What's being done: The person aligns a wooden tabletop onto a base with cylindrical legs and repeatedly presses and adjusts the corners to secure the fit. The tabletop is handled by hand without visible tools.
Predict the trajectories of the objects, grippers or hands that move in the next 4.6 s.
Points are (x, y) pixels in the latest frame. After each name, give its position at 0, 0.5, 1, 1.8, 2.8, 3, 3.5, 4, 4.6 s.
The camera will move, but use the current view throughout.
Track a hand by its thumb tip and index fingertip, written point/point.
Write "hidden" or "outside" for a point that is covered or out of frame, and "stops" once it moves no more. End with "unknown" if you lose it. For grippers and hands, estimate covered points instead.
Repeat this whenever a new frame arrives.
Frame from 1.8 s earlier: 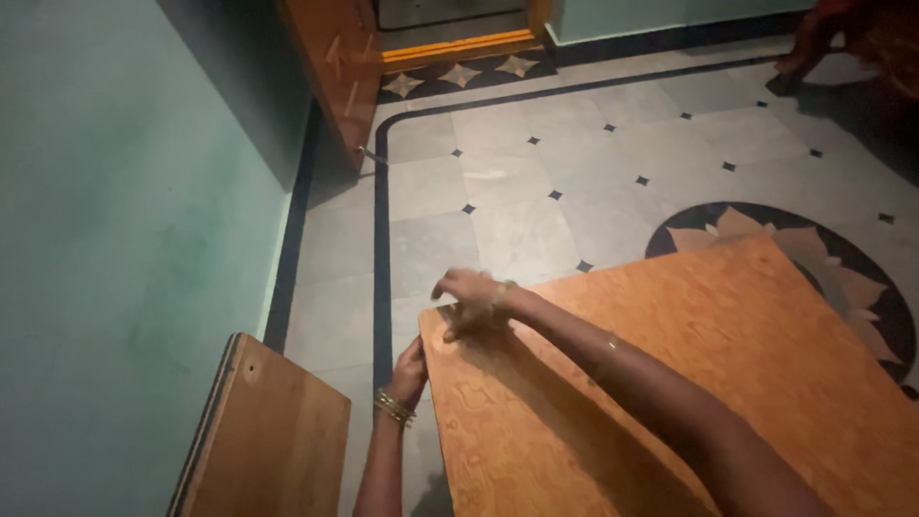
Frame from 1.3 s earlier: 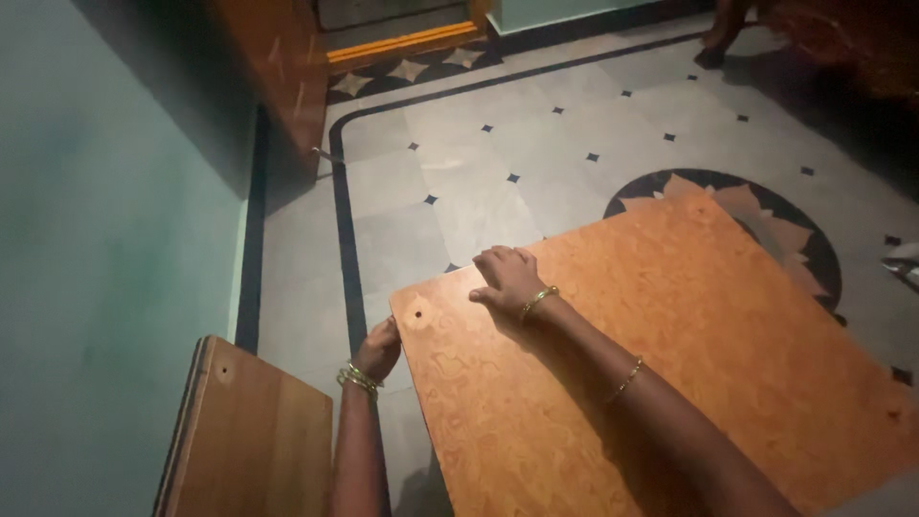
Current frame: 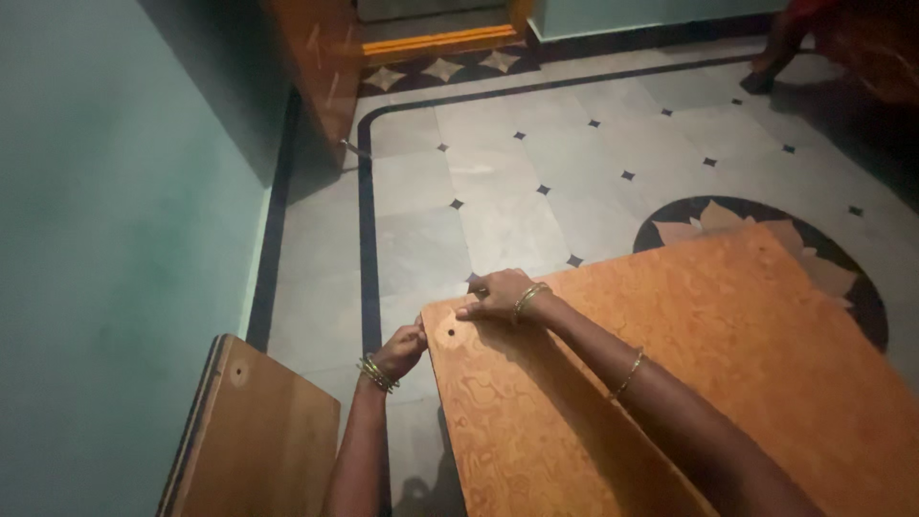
orange wooden tabletop: (675, 409) (685, 406) (687, 412) (699, 419) (689, 412) (687, 416) stops
left hand: (422, 335)/(439, 343) (428, 334)/(441, 332) (423, 327)/(437, 329) (438, 326)/(446, 324) (441, 315)/(448, 318) (440, 318)/(444, 326) (444, 313)/(450, 322) (453, 326)/(453, 333) (445, 326)/(450, 323)
right hand: (459, 318)/(473, 290) (451, 315)/(442, 294) (449, 350)/(443, 292) (469, 343)/(465, 296) (468, 341)/(467, 292) (468, 344)/(467, 294) (471, 348)/(470, 300) (468, 340)/(471, 294) (468, 344)/(462, 310)

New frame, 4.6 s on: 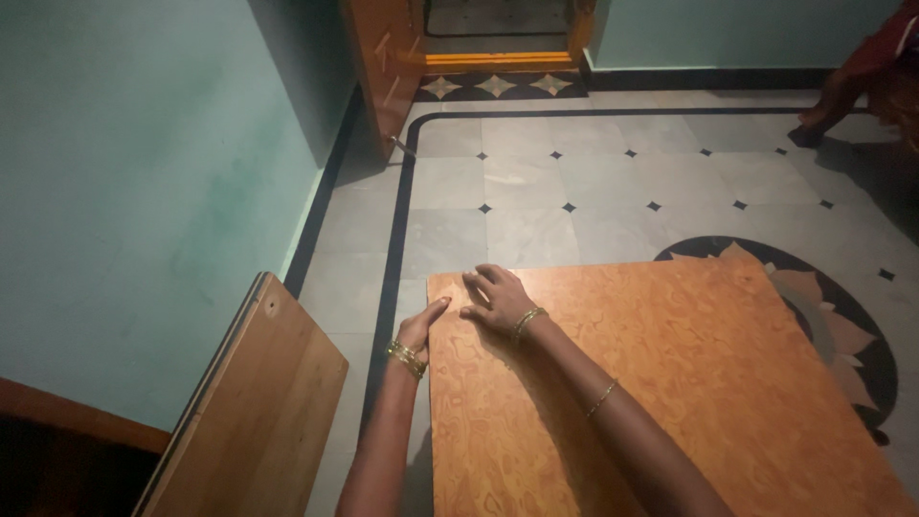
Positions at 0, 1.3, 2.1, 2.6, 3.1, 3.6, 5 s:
orange wooden tabletop: (655, 416) (647, 415) (648, 413) (648, 414) (646, 415) (642, 403) (637, 377)
left hand: (444, 302)/(451, 302) (452, 307)/(453, 304) (447, 308)/(450, 309) (450, 309)/(451, 312) (449, 303)/(448, 304) (469, 320)/(442, 287) (439, 308)/(422, 293)
right hand: (461, 319)/(461, 290) (456, 298)/(461, 269) (451, 285)/(460, 275) (455, 285)/(462, 275) (454, 293)/(465, 277) (481, 333)/(484, 317) (498, 340)/(499, 318)

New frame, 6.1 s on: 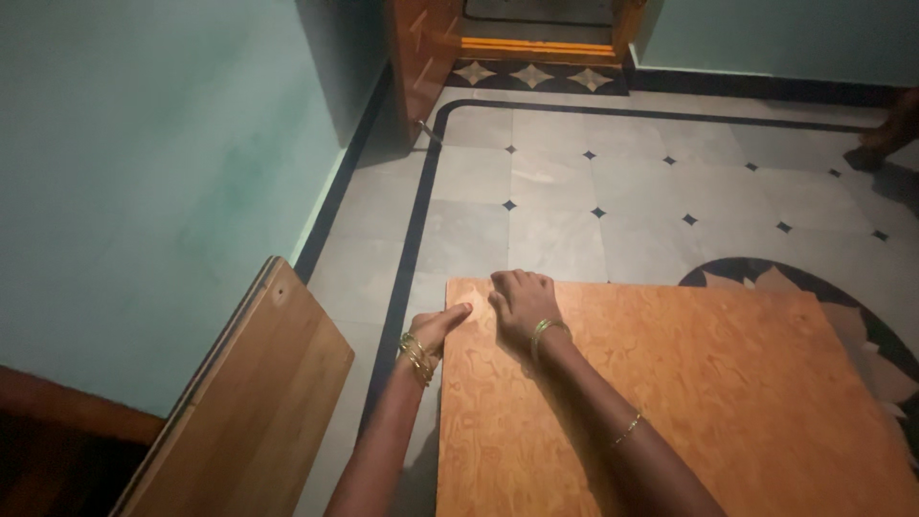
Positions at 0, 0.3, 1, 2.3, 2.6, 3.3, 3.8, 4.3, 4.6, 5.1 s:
orange wooden tabletop: (668, 428) (670, 436) (673, 439) (678, 447) (683, 448) (684, 440) (673, 447) stops
right hand: (495, 295)/(493, 280) (496, 297)/(494, 286) (472, 296)/(496, 294) (471, 291)/(497, 292) (470, 294)/(497, 295) (469, 299)/(496, 291) (479, 300)/(494, 269) (505, 320)/(506, 294) (504, 327)/(508, 295) (488, 343)/(514, 291)

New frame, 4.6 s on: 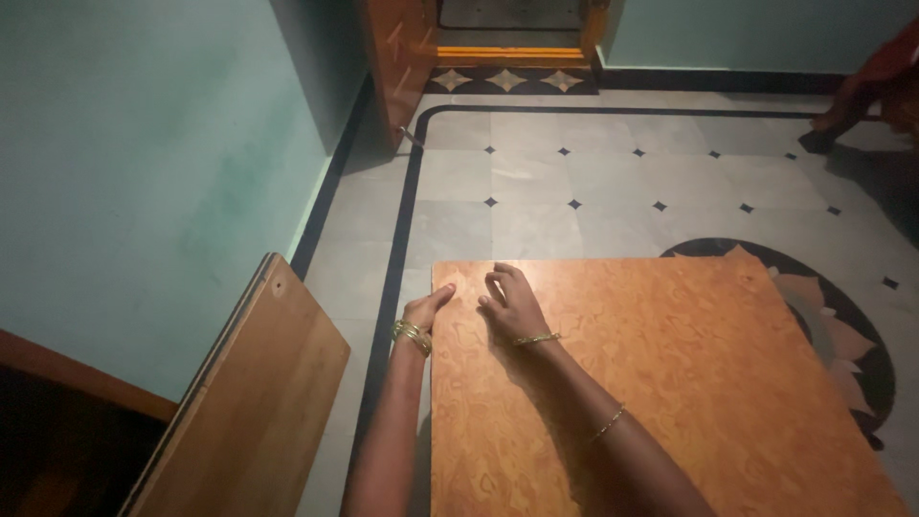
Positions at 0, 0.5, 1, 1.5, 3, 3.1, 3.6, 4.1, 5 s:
right hand: (484, 299)/(487, 271) (470, 313)/(492, 267) (461, 272)/(474, 266) (460, 285)/(458, 284) (486, 294)/(494, 269) stops

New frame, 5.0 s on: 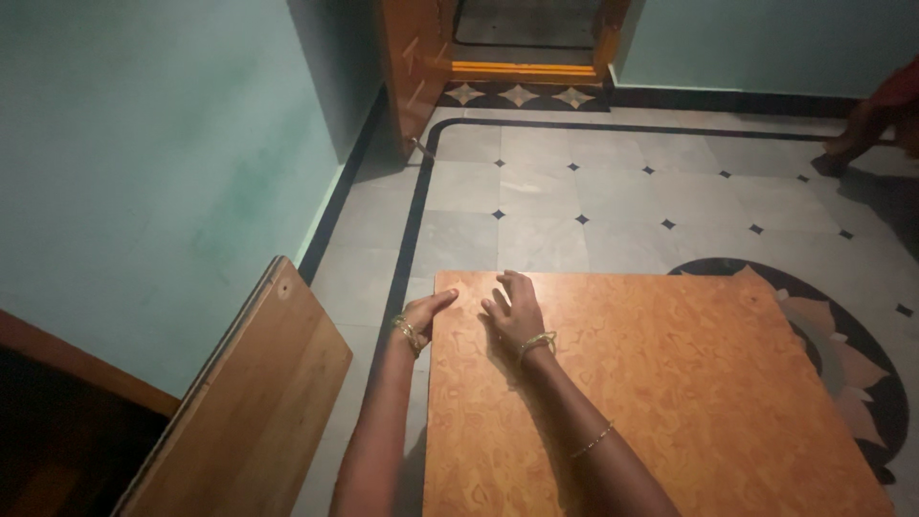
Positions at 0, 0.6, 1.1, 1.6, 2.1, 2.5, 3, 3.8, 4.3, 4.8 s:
left hand: (454, 292)/(460, 297) (445, 293)/(449, 310) (429, 295)/(458, 304) (441, 318)/(459, 312) (454, 323)/(450, 301) (448, 309)/(454, 304) (452, 309)/(453, 296) (439, 296)/(444, 304) (455, 314)/(447, 324) (456, 416)/(424, 400)
right hand: (484, 305)/(497, 275) (452, 285)/(464, 279) (460, 284)/(471, 280) (460, 315)/(479, 296) (458, 307)/(473, 279) (459, 302)/(475, 275) (459, 298)/(476, 276) (456, 285)/(472, 273) (459, 294)/(474, 262) (507, 421)/(507, 371)

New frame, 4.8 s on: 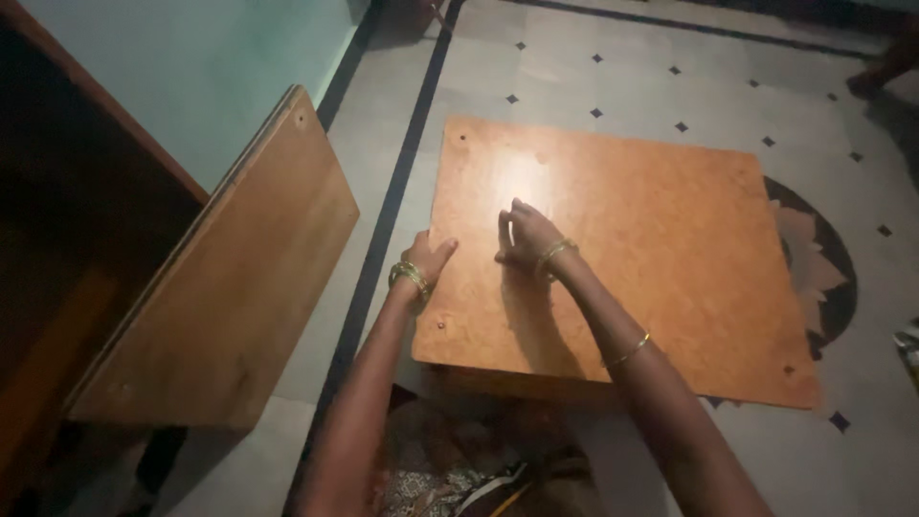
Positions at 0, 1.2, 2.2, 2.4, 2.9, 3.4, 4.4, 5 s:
orange wooden tabletop: (606, 247) (622, 246) (613, 246) (613, 248) (614, 247) (616, 249) (619, 259) (606, 218)
left hand: (457, 240)/(430, 231) (443, 249)/(445, 253) (432, 299)/(444, 293) (429, 292)/(435, 285) (432, 293)/(435, 288) (437, 290)/(443, 294) (449, 163)/(447, 162) (463, 143)/(470, 144)
right hand: (501, 258)/(507, 217) (499, 259)/(511, 210) (488, 252)/(502, 202) (457, 300)/(477, 227) (443, 315)/(468, 242) (446, 310)/(468, 249) (498, 157)/(506, 141) (499, 126)/(496, 129)

